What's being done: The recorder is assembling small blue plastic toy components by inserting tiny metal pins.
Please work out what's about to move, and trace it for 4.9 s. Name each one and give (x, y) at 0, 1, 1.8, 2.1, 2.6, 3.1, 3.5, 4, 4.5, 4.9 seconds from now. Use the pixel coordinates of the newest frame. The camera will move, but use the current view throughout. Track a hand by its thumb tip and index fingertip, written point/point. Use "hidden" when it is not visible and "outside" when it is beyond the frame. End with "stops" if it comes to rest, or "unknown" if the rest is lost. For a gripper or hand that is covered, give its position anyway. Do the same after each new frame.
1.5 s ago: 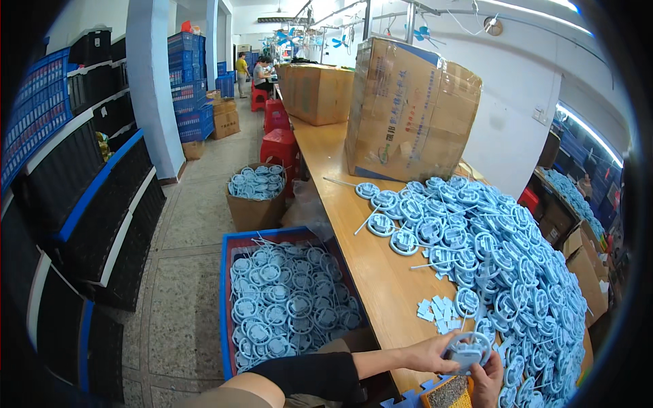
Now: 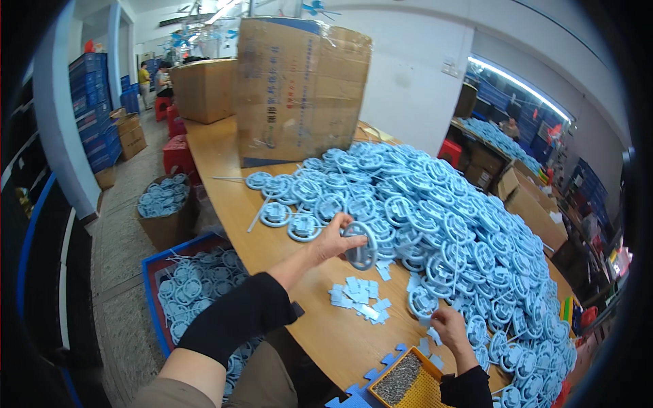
light blue plastic toy wheel: (359, 246) (376, 323) hidden hidden hidden hidden hidden hidden hidden hidden
light blue plastic toy wheel: hidden hidden hidden (547, 308) (534, 284) (527, 289) stops
left hand: (368, 244)/(362, 224) (372, 332)/(371, 308) (359, 336)/(368, 320) (344, 329)/(349, 323) (343, 333)/(350, 329) (349, 332)/(354, 331) (349, 333)/(355, 332) (351, 334)/(355, 332) (355, 332)/(358, 330) (356, 324)/(359, 315)
right hand: (432, 322)/(434, 319) (394, 328)/(394, 321) (538, 355)/(534, 353) (523, 314)/(534, 315) (515, 281)/(517, 285) (474, 280)/(488, 276) (526, 308)/(529, 312) (502, 292)/(507, 297) (485, 355)/(490, 347) (496, 323)/(513, 313)

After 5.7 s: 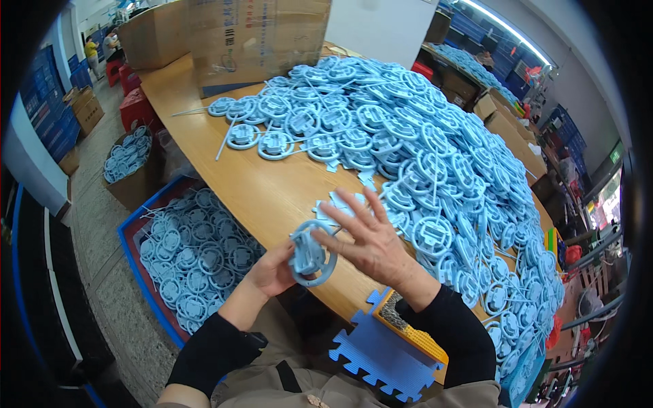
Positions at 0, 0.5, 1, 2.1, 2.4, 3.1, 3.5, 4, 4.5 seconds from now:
light blue plastic toy wheel: (311, 253) (252, 239) (299, 209) hidden hidden hidden hidden hidden hidden
light blue plastic toy wheel: hidden (358, 249) (358, 249) (394, 255) (388, 252) (306, 214) (275, 218) (468, 257) (541, 297)
left hand: (289, 234)/(312, 233) (239, 246)/(243, 226) (299, 223)/(292, 199) (368, 260)/(375, 231) (378, 265)/(379, 231) (300, 220)/(299, 207) (267, 224)/(264, 208) (445, 256)/(446, 235) (467, 254)/(463, 227)
right hand: (345, 240)/(323, 228) (345, 203)/(346, 202) (311, 225)/(314, 207) (529, 285)/(520, 282) (481, 259)/(480, 254) (319, 218)/(317, 210) (340, 212)/(340, 212) (458, 269)/(453, 264) (542, 302)/(542, 302)

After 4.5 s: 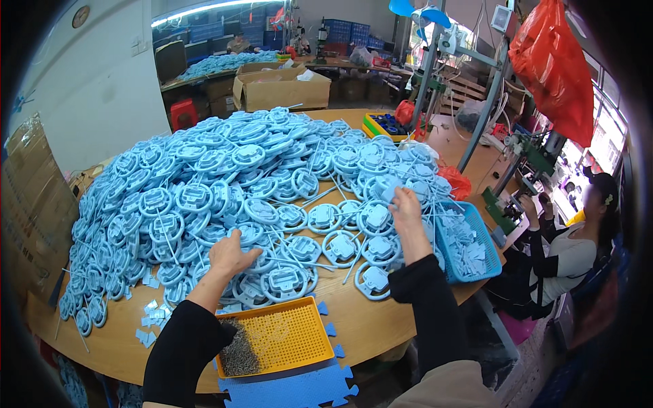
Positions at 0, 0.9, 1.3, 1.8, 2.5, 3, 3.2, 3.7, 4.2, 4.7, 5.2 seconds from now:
blue plastic basket of small flat pieces: (466, 242) (466, 242) (466, 242) (466, 242) (466, 242) (467, 237) (472, 239) (517, 280) (217, 337) (119, 344) (125, 339)
light blue plastic toy wheel: hidden hidden (208, 248) (176, 305) (327, 272) (373, 280) (373, 280) (373, 280) (373, 280) (373, 280) hidden
small flat blue plastic cover: hidden hidden (247, 267) (187, 308) hidden hidden hidden hidden hidden hidden hidden
left hand: (259, 252)/(237, 235) (259, 272)/(251, 253) (210, 248)/(191, 243) (177, 316)/(165, 299) (326, 275)/(321, 264) (368, 299)/(361, 280) (365, 325)/(366, 307) (394, 350)/(395, 327) (189, 366)/(200, 336) (107, 373)/(112, 354) (115, 371)/(123, 360)
right hand: (396, 189)/(397, 189) (273, 279)/(277, 274) (250, 263)/(252, 259) (190, 309)/(196, 311) (375, 291)/(392, 269) (457, 274)/(463, 267) (467, 268)/(473, 260) (520, 334)/(530, 326) (289, 404)/(277, 403) (384, 313)/(393, 293) unknown

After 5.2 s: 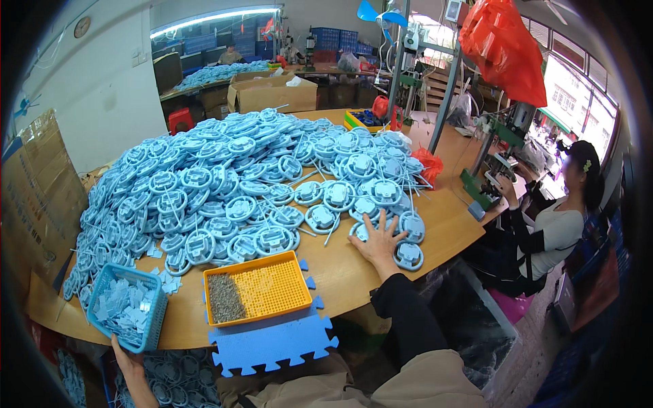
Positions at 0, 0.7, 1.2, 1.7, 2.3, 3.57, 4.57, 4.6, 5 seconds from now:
blue plastic basket of small flat pieces: (126, 306) (126, 304) (130, 301) (134, 291) stops
small red plastic bag: (428, 166) (428, 166) (428, 166) (428, 166) (428, 166) (440, 153) (441, 128) (439, 128) (428, 133)
left hand: (111, 334)/(120, 327) (109, 337)/(116, 334) (114, 334)/(121, 329) (117, 310)/(109, 296) (214, 288)/(214, 271) (385, 259)/(387, 244) (425, 140)/(435, 144) (425, 139)/(435, 143) (403, 134)/(419, 140)

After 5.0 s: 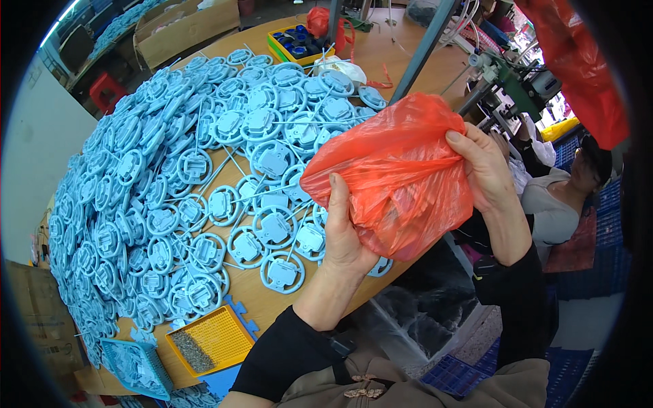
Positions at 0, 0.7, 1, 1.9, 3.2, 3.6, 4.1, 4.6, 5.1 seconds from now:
small red plastic bag: (393, 175) (345, 246) (351, 262) (348, 285) (281, 311) (276, 323) stops
left hand: (334, 171)/(375, 154) (272, 212)/(317, 183) (263, 216)/(326, 186) (266, 250)/(327, 225) (240, 360)/(249, 354) (234, 367)/(242, 361) (234, 361)/(243, 353) (229, 360)/(239, 353) (222, 353)/(233, 346)
right hand: (452, 131)/(441, 123) (448, 323)/(445, 307) (445, 362)/(437, 364) (378, 349)/(386, 351) (275, 328)/(265, 322) (254, 315)/(249, 310) (268, 300)/(262, 296) (266, 317)/(260, 311) (275, 322)/(266, 316)

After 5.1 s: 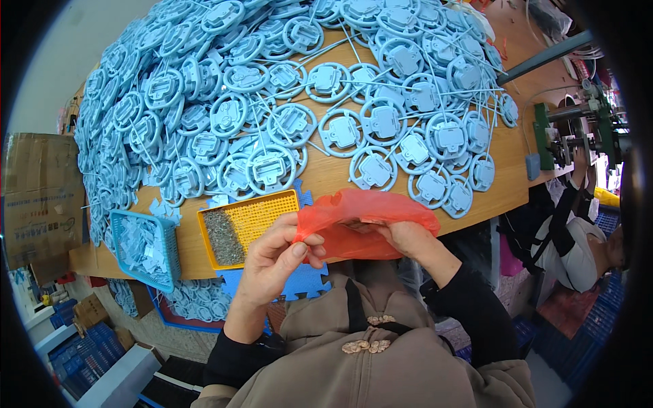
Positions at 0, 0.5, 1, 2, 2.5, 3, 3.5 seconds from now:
small red plastic bag: (362, 221) (365, 224) (364, 226) (362, 224) (368, 213) (369, 215) (382, 213)
black smartphone: hidden hidden hidden hidden (366, 202) (359, 241) (377, 218)
left hand: (302, 246)/(318, 240) (310, 249)/(326, 243) (317, 259)/(330, 254) (306, 251)/(322, 245) (314, 235)/(329, 229) (316, 231)/(332, 224) (329, 229)/(341, 226)
right hand: (363, 224)/(355, 213) (360, 236)/(351, 218) (361, 246)/(353, 233) (358, 231)/(354, 212) (376, 209)/(374, 197) (379, 241)/(376, 232) (414, 233)/(415, 219)

